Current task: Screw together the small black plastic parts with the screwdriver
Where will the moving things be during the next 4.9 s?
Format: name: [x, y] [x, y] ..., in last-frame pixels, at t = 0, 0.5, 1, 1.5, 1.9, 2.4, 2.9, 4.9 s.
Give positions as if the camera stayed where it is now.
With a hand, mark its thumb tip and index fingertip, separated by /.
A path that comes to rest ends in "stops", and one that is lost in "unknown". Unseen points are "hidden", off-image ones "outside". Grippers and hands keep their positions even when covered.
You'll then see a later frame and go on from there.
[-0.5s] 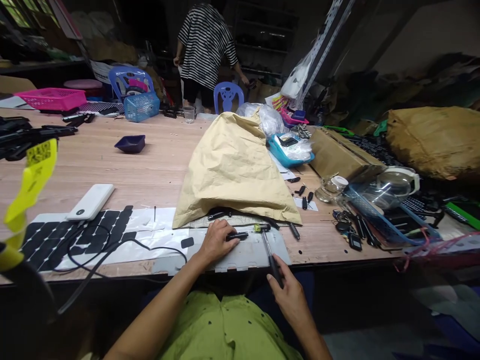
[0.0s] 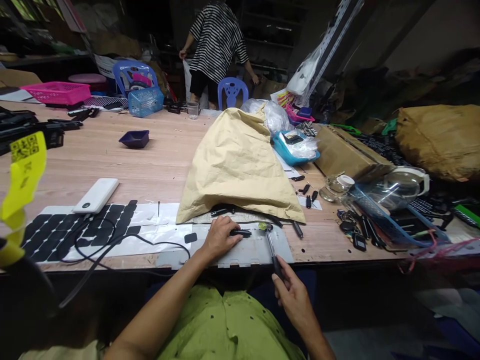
small mallet with yellow-green tip: [273, 251] [275, 252] [270, 250] [258, 255] [250, 255] [271, 248] [270, 246] [280, 251]
long black plastic part: [240, 233] [239, 233] [240, 232] [237, 232] [237, 231] [241, 254] hidden hidden
left hand: [239, 236]/[239, 230] [239, 235]/[238, 231] [238, 234]/[238, 231] [237, 235]/[237, 231] [237, 235]/[237, 232] [242, 259]/[242, 254] [238, 243]/[238, 240] [247, 238]/[249, 234]

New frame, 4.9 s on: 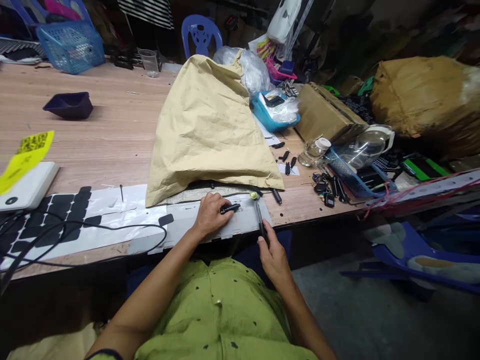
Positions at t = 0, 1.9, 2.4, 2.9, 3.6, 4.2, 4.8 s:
long black plastic part: hidden [227, 204] [226, 205] [227, 204] [228, 241] hidden hidden
left hand: [229, 211]/[231, 207] [222, 207]/[224, 204] [223, 207]/[226, 204] [223, 208]/[225, 205] [222, 241]/[227, 238] [197, 188]/[196, 188] [226, 207]/[228, 201]

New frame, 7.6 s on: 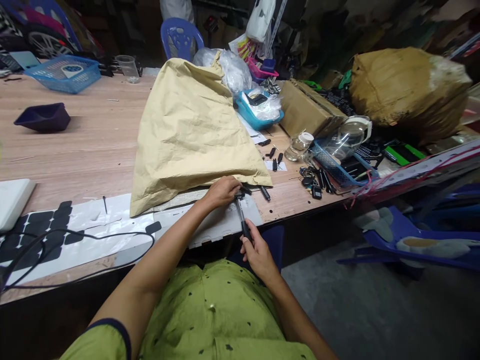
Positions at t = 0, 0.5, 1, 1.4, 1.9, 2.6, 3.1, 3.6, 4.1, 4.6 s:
small mallet with yellow-green tip: [242, 218] [243, 218] [245, 217] [236, 219] [225, 225] [244, 217] [243, 217] [242, 221] [241, 220] [247, 215]
long black plastic part: hidden [237, 183] [216, 205] [217, 204] [219, 205] [221, 204] hidden hidden hidden hidden
long black plastic part: [265, 193] [265, 193] [265, 193] [265, 193] [265, 193] [265, 193] [265, 193] [265, 194] [245, 185] [217, 206]
left hand: [237, 187]/[241, 190] [230, 187]/[234, 184] [213, 208]/[215, 204] [216, 208]/[219, 203] [214, 207]/[217, 206] [214, 207]/[217, 206] [215, 253]/[219, 246] [259, 190]/[262, 191] [243, 190]/[245, 186] [217, 208]/[218, 204]

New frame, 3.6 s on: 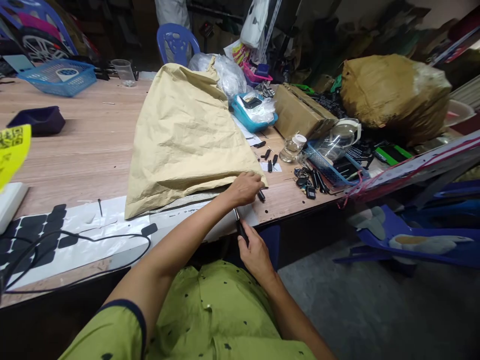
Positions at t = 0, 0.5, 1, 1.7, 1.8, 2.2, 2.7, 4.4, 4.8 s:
small mallet with yellow-green tip: [239, 222] [237, 221] [243, 216] [234, 221] [228, 224] [245, 215] [247, 215] [239, 219] [235, 222]
long black plastic part: [260, 195] [241, 186] [213, 208] [214, 206] [213, 205] [214, 207] [218, 238] hidden hidden
left hand: [255, 191]/[258, 192] [239, 192]/[241, 187] [213, 209]/[215, 205] [215, 209]/[217, 205] [214, 209]/[217, 205] [215, 209]/[217, 205] [217, 241]/[222, 236] [213, 208]/[216, 205] [214, 208]/[217, 204]
right hand: [238, 237]/[236, 218] [237, 238]/[235, 218] [244, 240]/[242, 220] [240, 245]/[234, 226] [236, 248]/[230, 229] [247, 236]/[246, 219] [251, 235]/[249, 217] [244, 241]/[241, 226] [240, 244]/[236, 230]

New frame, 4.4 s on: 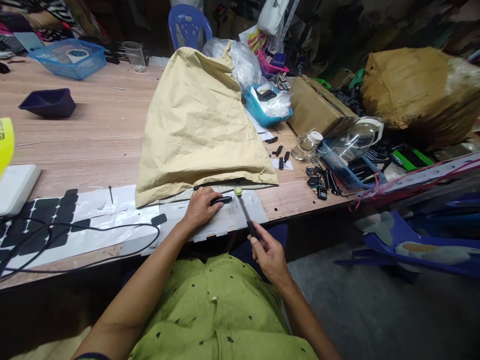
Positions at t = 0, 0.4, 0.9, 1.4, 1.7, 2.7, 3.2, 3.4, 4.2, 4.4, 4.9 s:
small mallet with yellow-green tip: [246, 214] [242, 217] [244, 214] [251, 213] [252, 213] [249, 213] [250, 212] [250, 213] [233, 221] [243, 213] [248, 214]
long black plastic part: hidden hidden hidden hidden hidden [208, 188] [216, 201] [218, 199] [218, 199] [219, 200] [219, 213]
left hand: [220, 202]/[223, 199] [221, 202]/[224, 198] [222, 202]/[224, 199] [220, 197]/[220, 206] [224, 247]/[223, 245] [209, 191]/[208, 188] [217, 203]/[219, 199] [217, 203]/[220, 198] [219, 203]/[222, 199] [219, 203]/[223, 198] [219, 217]/[223, 213]
right hand: [251, 237]/[247, 222] [247, 239]/[242, 225] [249, 237]/[245, 222] [255, 232]/[252, 216] [255, 233]/[252, 216] [253, 232]/[250, 216] [252, 231]/[250, 216] [250, 234]/[248, 219] [239, 243]/[234, 227] [246, 237]/[243, 222] [247, 233]/[248, 219]

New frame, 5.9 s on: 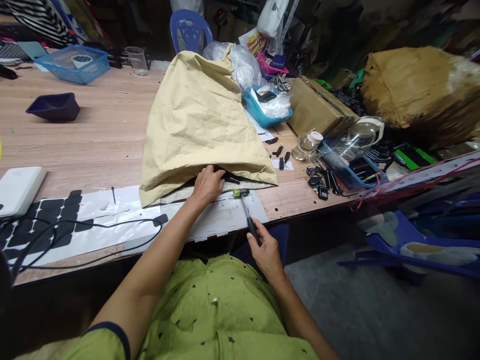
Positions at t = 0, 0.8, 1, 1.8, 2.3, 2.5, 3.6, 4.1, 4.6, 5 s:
left hand: [222, 180]/[225, 176] [218, 200]/[222, 195] [219, 201]/[222, 196] [221, 201]/[224, 197] [221, 201]/[224, 198] [222, 204]/[223, 200] [214, 181]/[216, 179] [221, 202]/[222, 198] stops

